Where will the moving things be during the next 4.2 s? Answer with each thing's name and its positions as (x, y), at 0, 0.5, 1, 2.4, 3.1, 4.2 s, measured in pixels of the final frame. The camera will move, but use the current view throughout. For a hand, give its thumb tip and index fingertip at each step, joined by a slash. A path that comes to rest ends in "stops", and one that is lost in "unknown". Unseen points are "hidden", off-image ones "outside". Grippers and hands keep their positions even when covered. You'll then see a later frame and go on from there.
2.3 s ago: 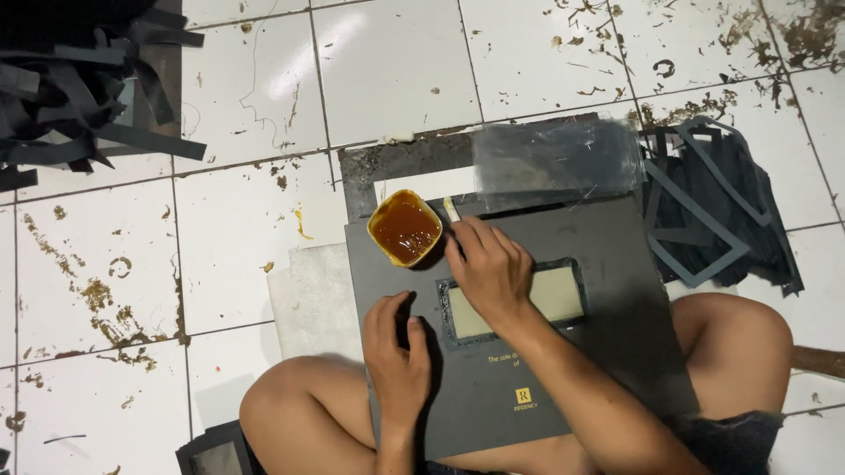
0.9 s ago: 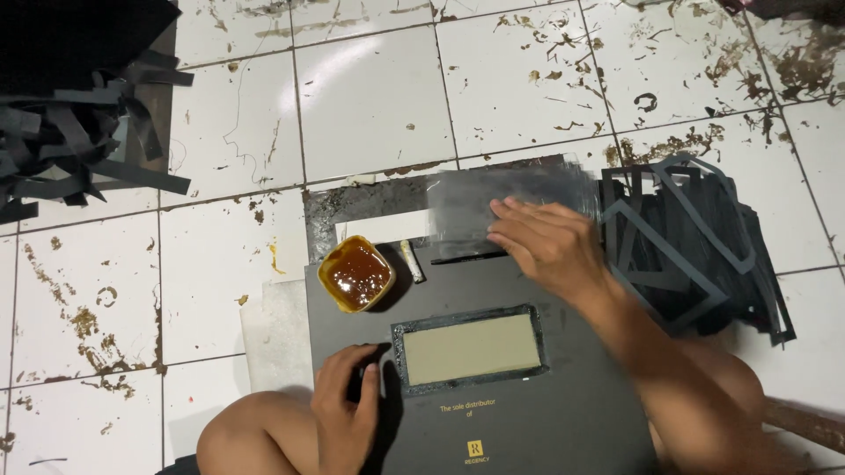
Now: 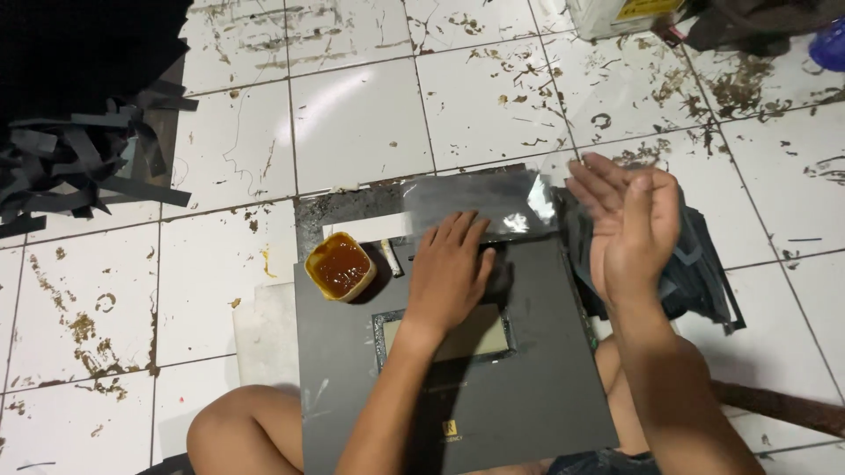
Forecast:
clear plastic sheet: (508, 205) (465, 412) (454, 444) outside (548, 375) outside
left hand: (491, 248)/(486, 219) (417, 437)/(437, 397) (361, 455)/(378, 413) outside outside outside
right hand: (651, 176)/(634, 176) (466, 468)/(457, 455) (534, 416)/(512, 400) (539, 468)/(528, 474) (640, 371)/(625, 371) outside/(475, 419)

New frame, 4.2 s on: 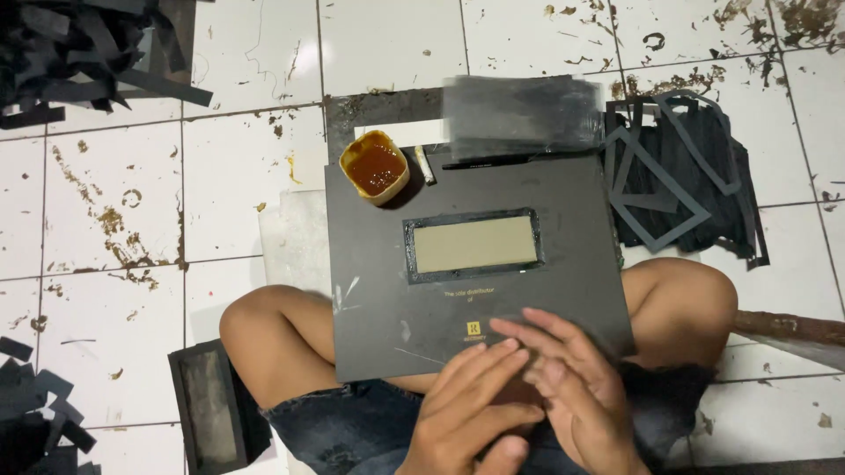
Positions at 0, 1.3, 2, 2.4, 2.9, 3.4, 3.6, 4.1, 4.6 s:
clear plastic sheet: (488, 363) (469, 381) (477, 257) (475, 256) (475, 256) (473, 255) (494, 266) (531, 284) (483, 264)
left hand: (524, 442)/(533, 419) (435, 426)/(439, 419) (427, 289)/(423, 280) (424, 281)/(424, 270) (426, 281)/(425, 270) (428, 281)/(428, 270) (444, 282)/(444, 271) (518, 315)/(522, 295) (447, 290)/(445, 279)
right hand: (549, 369)/(528, 316) (504, 354)/(470, 346) (547, 265)/(554, 242) (541, 266)/(543, 251) (546, 260)/(547, 251) (537, 261)/(535, 236) (563, 254)/(566, 243) (580, 280)/(551, 280) (550, 274)/(549, 274)

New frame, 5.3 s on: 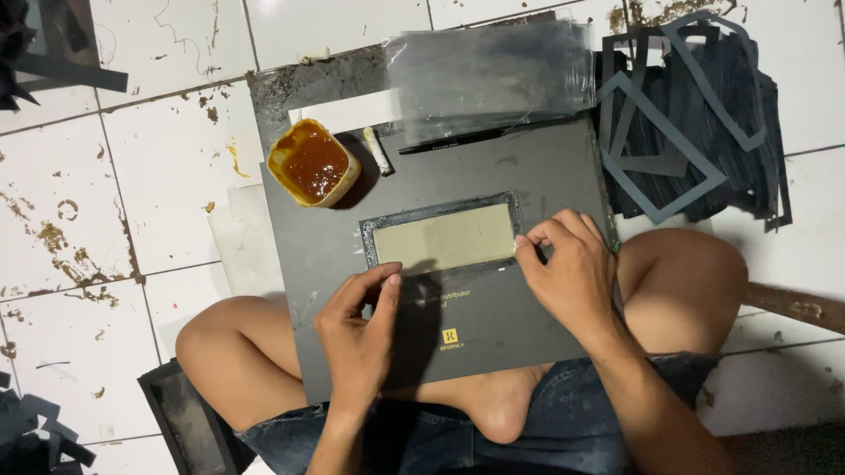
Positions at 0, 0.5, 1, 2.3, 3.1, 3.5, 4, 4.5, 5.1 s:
left hand: (397, 281)/(397, 267) (395, 281)/(395, 267) (390, 280)/(388, 266) (371, 265)/(368, 274) (376, 264)/(367, 273) (377, 261)/(365, 229) (365, 258)/(371, 224) (374, 255)/(377, 225) (369, 250)/(375, 227)
right hand: (525, 240)/(534, 249) (525, 241)/(534, 242) (526, 249)/(512, 215) (525, 254)/(516, 220) (526, 255)/(519, 220) (526, 255)/(520, 220) (526, 238)/(526, 212) (403, 253)/(390, 224) (519, 229)/(511, 200)

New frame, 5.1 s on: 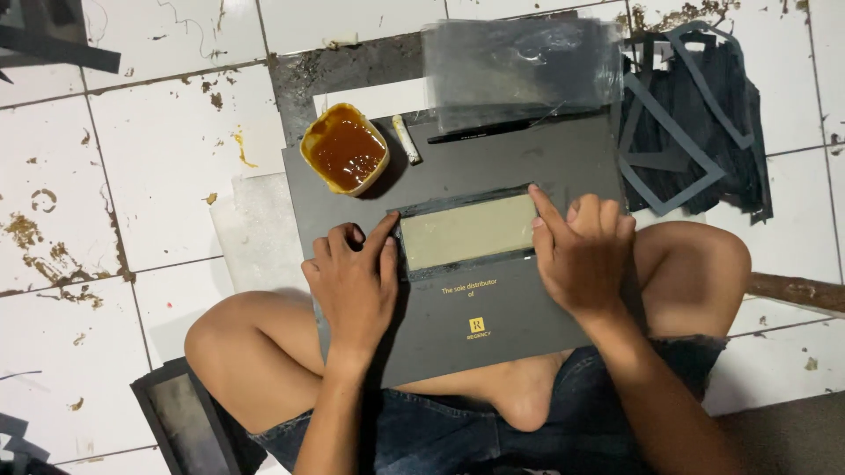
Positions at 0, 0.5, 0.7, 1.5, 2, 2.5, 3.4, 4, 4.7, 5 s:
left hand: (391, 240)/(397, 218) (501, 235)/(522, 197) (512, 222)/(533, 190) (526, 246)/(529, 185) (510, 247)/(530, 192) (421, 274)/(423, 225) (396, 266)/(396, 233) (391, 259)/(395, 232) (409, 277)/(397, 233) (411, 275)/(400, 232)
right hand: (535, 220)/(528, 192) (556, 217)/(538, 198) (560, 221)/(536, 209) (574, 272)/(550, 249) (571, 274)/(545, 252) (459, 301)/(440, 275) (551, 282)/(547, 247) (440, 298)/(409, 280) (517, 298)/(485, 273) (570, 284)/(540, 259)

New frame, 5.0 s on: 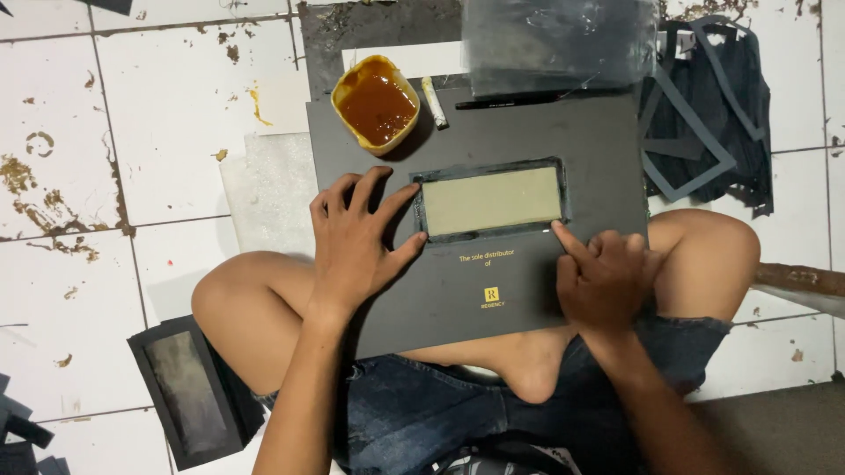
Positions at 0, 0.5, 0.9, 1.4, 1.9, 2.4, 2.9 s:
right hand: (576, 254)/(550, 228) (584, 251)/(561, 220) (496, 224)/(471, 194) (500, 199)/(473, 170) (574, 197)/(547, 166) (554, 208)/(552, 168) (589, 233)/(619, 191)

